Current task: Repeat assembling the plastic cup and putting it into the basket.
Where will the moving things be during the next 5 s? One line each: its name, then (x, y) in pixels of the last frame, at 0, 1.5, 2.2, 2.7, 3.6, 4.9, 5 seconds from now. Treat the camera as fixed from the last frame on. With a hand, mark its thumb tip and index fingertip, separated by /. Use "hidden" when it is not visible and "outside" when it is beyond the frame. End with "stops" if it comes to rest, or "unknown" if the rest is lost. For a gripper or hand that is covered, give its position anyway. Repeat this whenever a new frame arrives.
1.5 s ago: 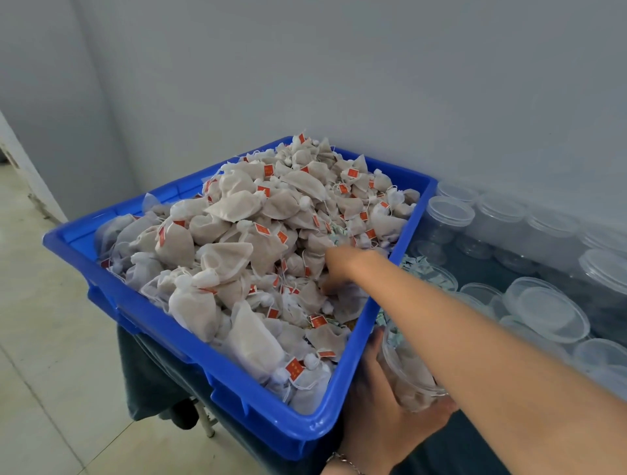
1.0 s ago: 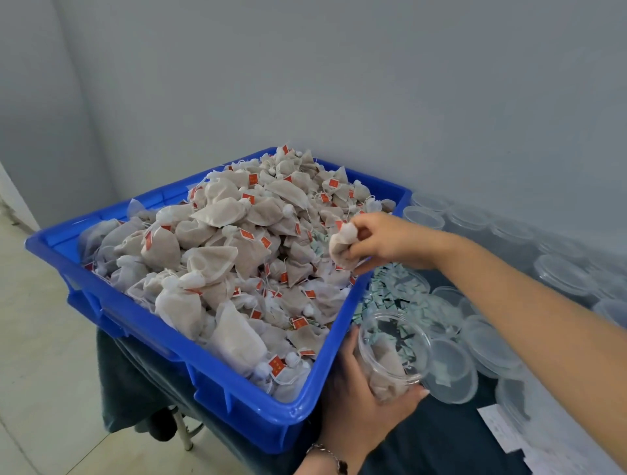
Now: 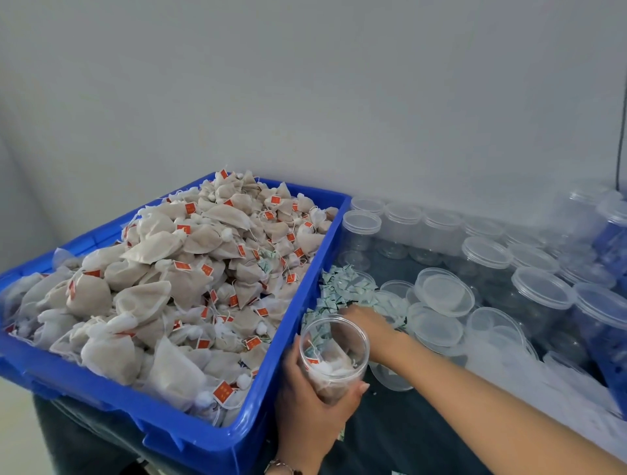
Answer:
clear plastic cup: (333, 358) (487, 425) (482, 427) (482, 426) outside outside outside
white tea bag with red tag: (330, 362) (488, 439) (483, 442) (477, 440) outside hidden hidden
white paper label with red print: hidden (560, 465) (582, 424) (512, 429) outside hidden hidden
left hand: (368, 395)/(303, 332) outside/(478, 395) outside/(464, 399) outside/(469, 403) outside outside outside
right hand: (334, 331)/(342, 336) (551, 474)/(553, 422) (570, 396)/(571, 393) (504, 400)/(498, 392) outside outside outside

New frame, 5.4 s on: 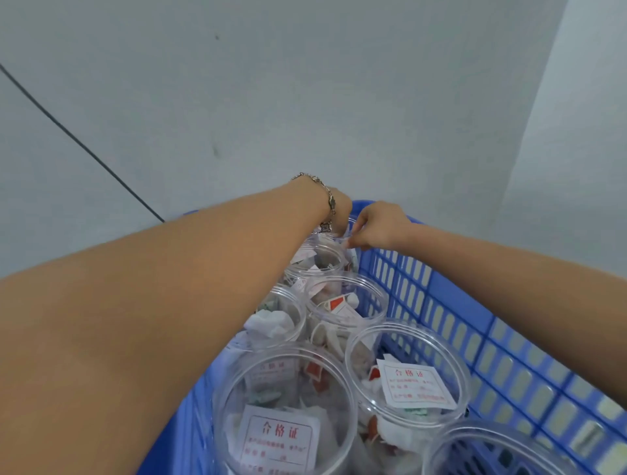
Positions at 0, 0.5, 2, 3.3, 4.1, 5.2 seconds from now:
clear plastic cup: (338, 250) (347, 240) (338, 241) (338, 241) (338, 241) hidden
left hand: (340, 230)/(333, 226) (346, 220)/(347, 210) (128, 348)/(56, 289) unknown
right hand: (343, 244)/(356, 242) (354, 216)/(363, 202) (19, 306)/(121, 252) unknown

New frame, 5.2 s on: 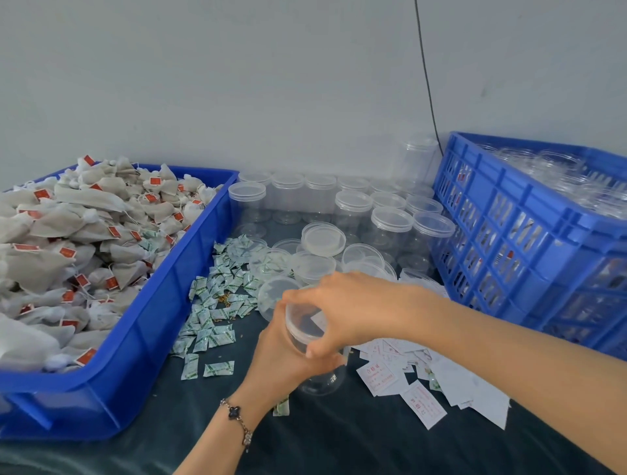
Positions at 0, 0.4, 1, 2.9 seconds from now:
clear plastic cup: (317, 351) (319, 351) (319, 352) (320, 338)
translucent round lid: (310, 323) (311, 317) (309, 317) (323, 239)
right hand: (312, 348)/(282, 306) (279, 321)/(295, 288) (293, 338)/(292, 300) (312, 271)/(288, 203)

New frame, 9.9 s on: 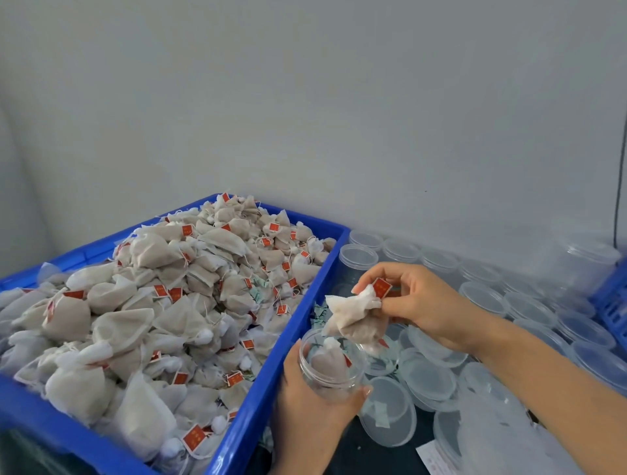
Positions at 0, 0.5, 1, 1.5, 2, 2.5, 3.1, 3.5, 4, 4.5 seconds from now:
clear plastic cup: (331, 365) (346, 388) (351, 418) (349, 418) (341, 417) (423, 427) outside outside outside outside
white tea bag with red tag: (357, 316) (344, 390) (353, 419) (351, 419) (350, 428) (452, 449) outside outside outside outside
small green sachet: hidden hidden hidden hidden (352, 401) (445, 442) outside hidden hidden hidden
left hand: (377, 396)/(309, 335) (391, 420)/(328, 349) (386, 464)/(362, 398) (375, 455)/(355, 401) (386, 469)/(341, 378) outside/(416, 390) outside/(494, 465) outside/(495, 465) outside/(484, 467) outside/(594, 436)
right hand: (365, 306)/(352, 298) (346, 374)/(323, 362) (337, 363)/(322, 348) (337, 348)/(325, 344) (358, 379)/(337, 370) (526, 396)/(496, 382) outside (551, 473)/(555, 465) outside outside/(611, 430)

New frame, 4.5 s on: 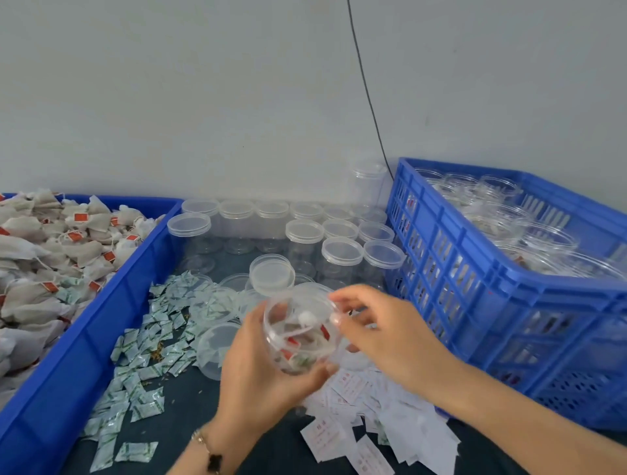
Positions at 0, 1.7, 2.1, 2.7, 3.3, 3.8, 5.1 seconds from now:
clear plastic cup: (302, 331) (538, 205) (524, 224) (526, 220) (512, 217) (512, 217) hidden
clear plastic cup with lid: (366, 186) (366, 186) (366, 186) (366, 186) (366, 186) (366, 186) (312, 175)
left hand: (350, 371)/(305, 296) (541, 188)/(537, 187) (512, 227)/(503, 225) (524, 210)/(514, 207) (517, 111)/(507, 115) (338, 203)/(335, 186) (340, 196)/(297, 160)
right hand: (333, 309)/(325, 289) (554, 183)/(554, 191) (523, 228)/(528, 229) (509, 238)/(507, 239) (529, 113)/(515, 118) (363, 193)/(366, 194) (337, 132)/(331, 161)

